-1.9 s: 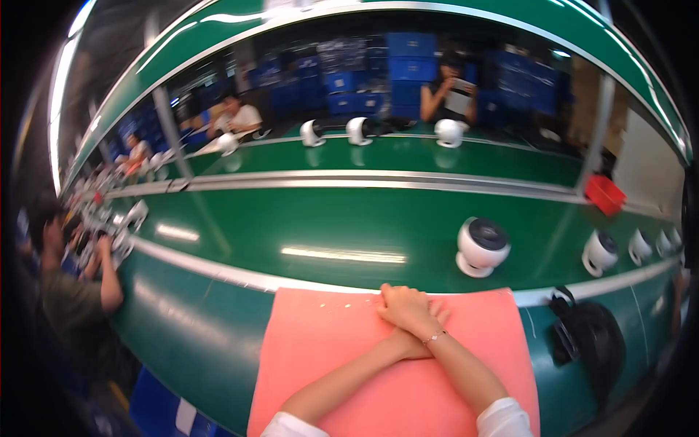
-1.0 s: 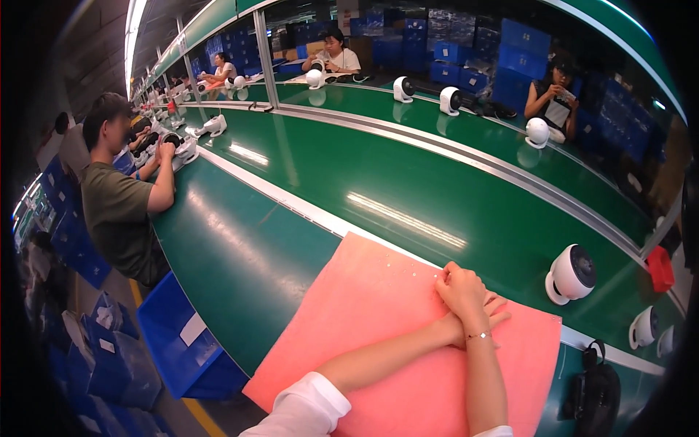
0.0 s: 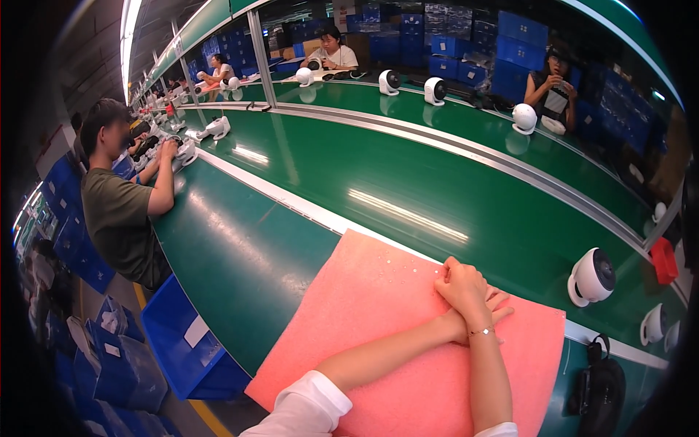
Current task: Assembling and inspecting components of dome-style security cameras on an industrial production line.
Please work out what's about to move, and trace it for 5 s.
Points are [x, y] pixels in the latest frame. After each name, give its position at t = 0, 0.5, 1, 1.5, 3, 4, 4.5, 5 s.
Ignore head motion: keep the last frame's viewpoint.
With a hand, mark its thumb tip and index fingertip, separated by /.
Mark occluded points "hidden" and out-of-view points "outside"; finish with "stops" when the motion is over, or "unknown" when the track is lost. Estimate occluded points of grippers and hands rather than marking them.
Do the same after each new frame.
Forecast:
right hand: [445, 279]/[449, 274] [444, 277]/[448, 272] [439, 276]/[446, 270] [438, 271]/[444, 269] [430, 270]/[439, 269] stops

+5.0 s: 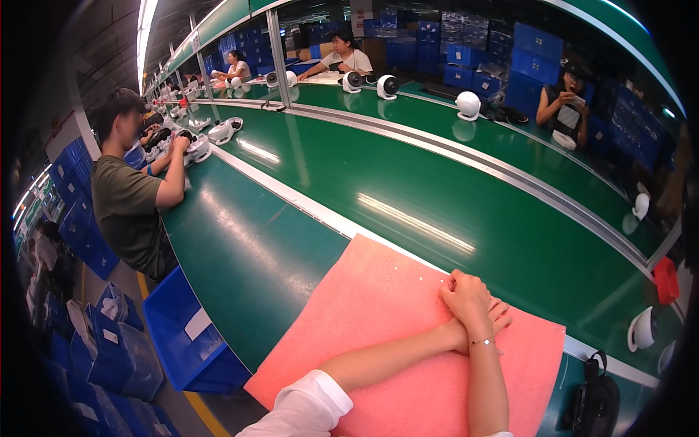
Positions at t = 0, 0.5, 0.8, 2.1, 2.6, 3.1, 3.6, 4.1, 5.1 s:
left hand: [496, 357]/[504, 319] [501, 354]/[508, 319] [505, 353]/[512, 318] [521, 348]/[527, 315] [526, 346]/[532, 313] [532, 344]/[538, 312] [537, 344]/[543, 313] [540, 343]/[545, 312] [548, 341]/[550, 311]
right hand: [447, 283]/[455, 289] [455, 285]/[462, 288] [458, 285]/[465, 289] [479, 285]/[486, 276] [484, 284]/[491, 280] [493, 284]/[498, 276] [499, 283]/[505, 277] [504, 283]/[508, 277] [511, 283]/[515, 276]

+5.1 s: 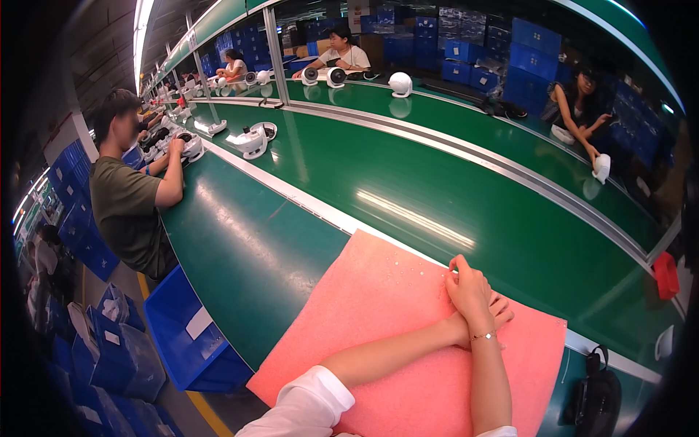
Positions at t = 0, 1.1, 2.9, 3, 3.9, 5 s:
left hand: [499, 351]/[505, 314] [505, 349]/[510, 313] [516, 352]/[521, 317] stops
right hand: [451, 276]/[455, 269] [457, 277]/[461, 271] [467, 284]/[471, 278] [467, 285]/[471, 278] [466, 289]/[467, 275] [473, 285]/[472, 278]

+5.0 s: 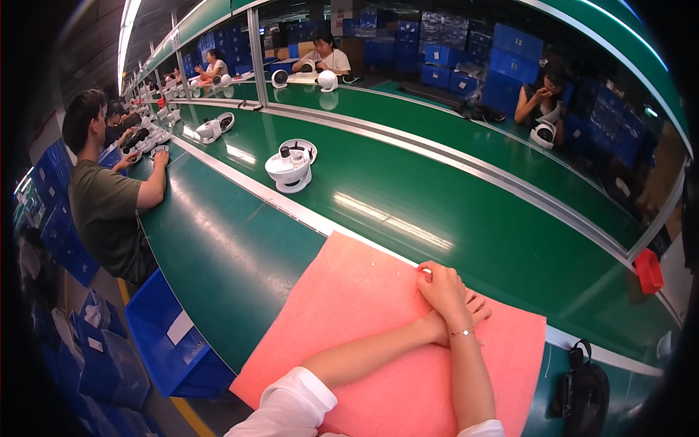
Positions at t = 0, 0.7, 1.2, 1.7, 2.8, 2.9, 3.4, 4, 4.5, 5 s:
white dome camera with black face cover: [291, 166] [291, 166] [314, 180] [363, 218] [379, 430] [400, 406] [401, 397] [408, 396] stops
left hand: [478, 347]/[482, 312] [383, 206]/[356, 196] [294, 182]/[288, 185] [280, 191]/[306, 204] [439, 362]/[437, 363] [449, 347]/[452, 338] outside outside outside/[363, 426] outside
right hand: [424, 276]/[423, 269] [483, 245]/[476, 236] [483, 254]/[480, 244] [463, 266]/[472, 225] outside/[424, 414] outside/[435, 422] outside outside outside/[446, 431] outside/[470, 410]

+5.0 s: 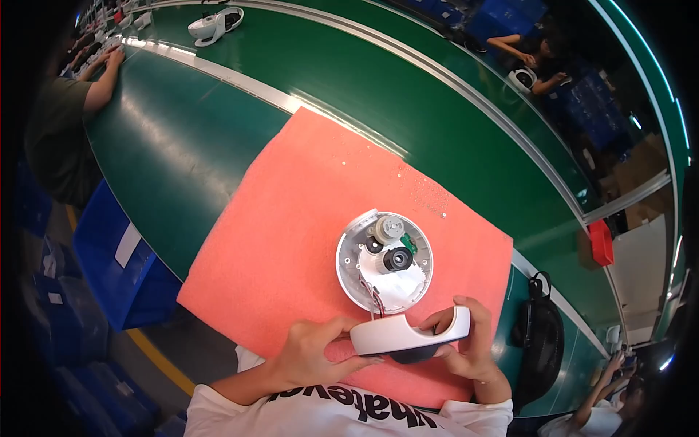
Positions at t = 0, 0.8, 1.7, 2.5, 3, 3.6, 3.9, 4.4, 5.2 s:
white dome camera with black face cover: [389, 280] [398, 264] [389, 267] [392, 264] [391, 260] [391, 264] [396, 267] [396, 266] [390, 265]
left hand: [377, 361]/[365, 328] [330, 305]/[347, 276] [362, 302]/[346, 266] [357, 280]/[307, 268] [351, 279]/[306, 266] [359, 274]/[310, 272] [354, 276]/[308, 274] [354, 277]/[307, 273] [360, 277]/[306, 270]
right hand: [425, 357]/[452, 297] [442, 237]/[411, 209] [413, 241]/[401, 215] [421, 219]/[428, 240] [392, 286]/[395, 250] [397, 289]/[378, 271] [385, 285]/[391, 245] [381, 296]/[385, 248] [394, 262]/[412, 205]

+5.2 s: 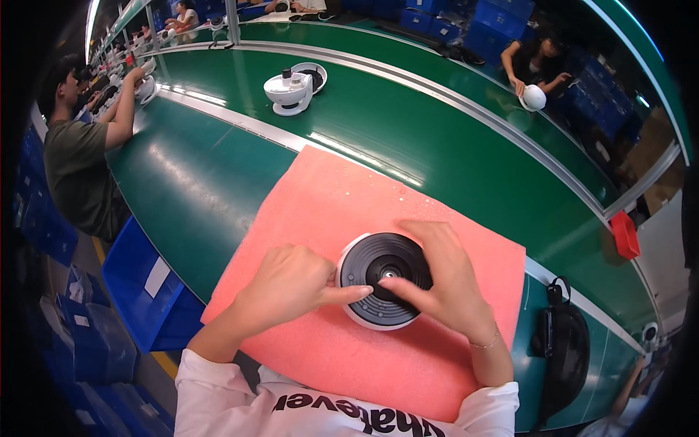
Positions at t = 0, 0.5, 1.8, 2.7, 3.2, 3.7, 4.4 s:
white dome camera with black face cover: [383, 280] [383, 282] [475, 179] [546, 225] stops
white dome camera with black face cover: [293, 88] [293, 88] [293, 88] [340, 112] [349, 148] [374, 222] [342, 320]
left hand: [363, 295]/[315, 290] [367, 298]/[358, 269] [412, 140]/[427, 150] [318, 112]/[313, 115] [291, 120]/[307, 129] [315, 163]/[327, 172] [316, 268]/[320, 262]
right hand: [391, 278]/[402, 225] [396, 260]/[393, 241] [447, 201]/[477, 172] [435, 211]/[424, 203] [437, 218]/[471, 172] [457, 234]/[460, 215] [415, 335]/[407, 297]

